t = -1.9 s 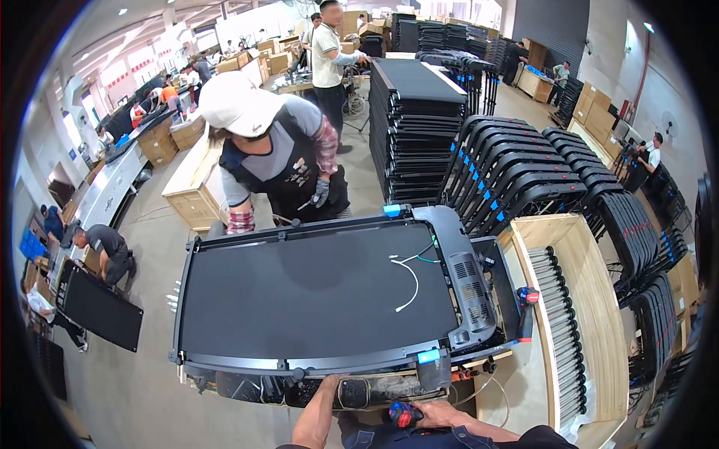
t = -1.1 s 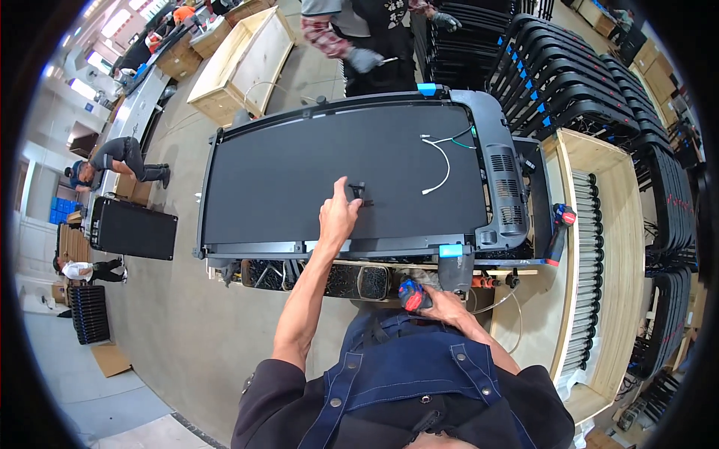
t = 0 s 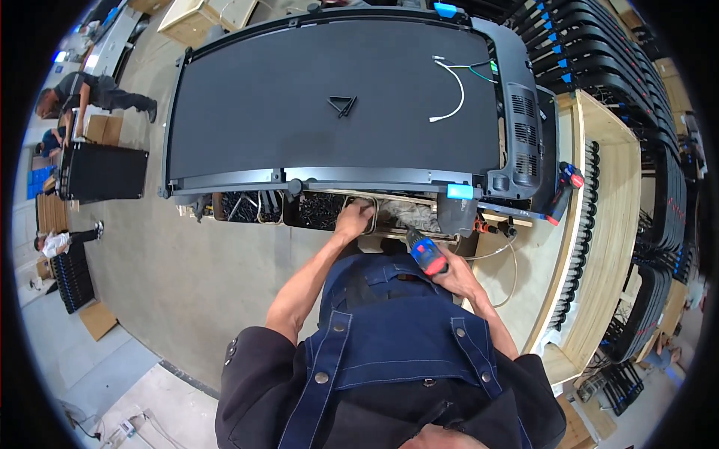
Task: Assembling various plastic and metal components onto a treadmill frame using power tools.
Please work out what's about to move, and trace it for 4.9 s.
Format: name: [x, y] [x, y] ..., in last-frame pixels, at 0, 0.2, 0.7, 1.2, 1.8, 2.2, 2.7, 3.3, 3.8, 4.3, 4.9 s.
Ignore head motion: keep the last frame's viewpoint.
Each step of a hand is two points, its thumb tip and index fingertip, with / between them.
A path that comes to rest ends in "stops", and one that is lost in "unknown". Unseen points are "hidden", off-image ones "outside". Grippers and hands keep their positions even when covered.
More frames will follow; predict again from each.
blue and red cordless drill: [428, 256] [439, 270] [440, 266] [433, 245] [428, 232] [431, 228] [439, 223] [476, 240] [488, 252] [493, 231] [475, 180]
small black L-shaped bracket: [346, 104] [346, 104] [346, 104] [346, 104] [346, 104] [346, 104] [346, 107] [403, 155] [418, 174] [427, 171] [431, 171]
small black screw: hidden hidden hidden hidden [360, 212] [368, 197] [383, 179] [437, 182] [451, 194] [445, 183] hidden
left hand: [373, 210]/[367, 201] [366, 226]/[361, 214] [360, 221]/[357, 217] [357, 213]/[360, 213] [346, 201]/[356, 207] [347, 177]/[365, 190] [332, 100]/[332, 93] [392, 151]/[390, 145] [406, 175]/[395, 175] [428, 168]/[430, 160] [427, 163]/[426, 159]
right hand: [432, 275]/[432, 248] [438, 291]/[435, 268] [434, 289]/[436, 276] [425, 269]/[427, 253] [416, 259]/[417, 236] [413, 251]/[418, 233] [420, 243]/[423, 229] [452, 258]/[458, 237] [467, 267]/[473, 250] [476, 254]/[481, 239] [490, 206]/[493, 197]

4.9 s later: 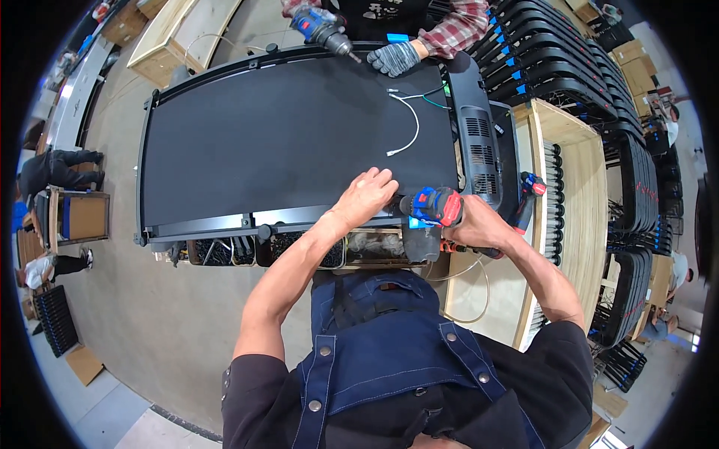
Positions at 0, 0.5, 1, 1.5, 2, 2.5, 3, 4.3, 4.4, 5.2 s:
blue and red cordless drill: [434, 208] [430, 210] [421, 203] [452, 249] [431, 282] [412, 267] [418, 269] [429, 214] [428, 211] [389, 246]
left hand: [387, 196]/[386, 192] [389, 197]/[387, 193] [390, 196]/[390, 191] [336, 260]/[335, 251] [332, 256]/[329, 257] [339, 249]/[345, 248] [349, 242]/[356, 246] [404, 240]/[418, 245] [401, 242]/[414, 246] [258, 240]/[241, 227]
right hand: [451, 230]/[454, 221] [446, 232]/[443, 218] [447, 210]/[441, 200] [452, 273]/[451, 250] [431, 305]/[433, 287] [406, 292]/[408, 270] [410, 293]/[412, 273] [442, 232]/[440, 214] [443, 229]/[439, 212] [387, 266]/[399, 249]

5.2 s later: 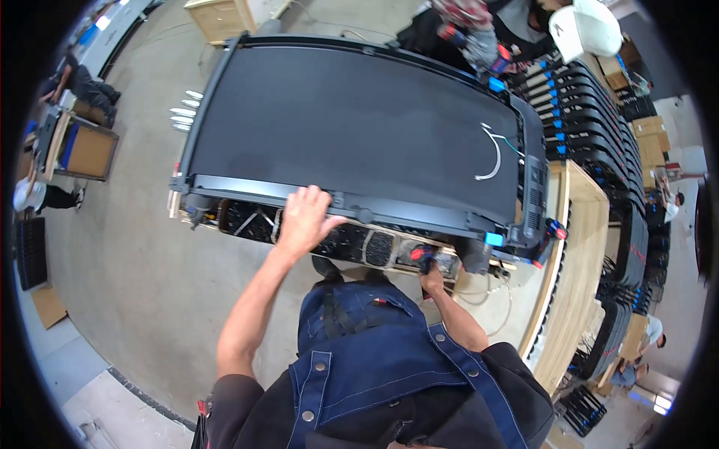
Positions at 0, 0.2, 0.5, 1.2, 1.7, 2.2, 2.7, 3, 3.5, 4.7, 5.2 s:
black treadmill deck: [368, 137] [368, 137] [368, 137] [369, 138] [330, 189] [289, 153] [223, 178] [164, 183] [147, 169] [111, 182] [104, 177]
left hand: [344, 220]/[329, 202] [347, 217]/[334, 200] [339, 217]/[328, 199] [318, 209]/[320, 204] [281, 189]/[235, 109] [183, 178]/[154, 141] [52, 356]/[44, 337] unknown
right hand: [421, 274]/[433, 261] [415, 272]/[421, 261] [403, 250]/[405, 244] [415, 189]/[399, 179] [373, 117]/[346, 109] [350, 92]/[317, 99] [257, 129]/[236, 148] [191, 195]/[185, 210] [146, 206]/[149, 218] [105, 125]/[105, 129] [106, 133]/[109, 135]

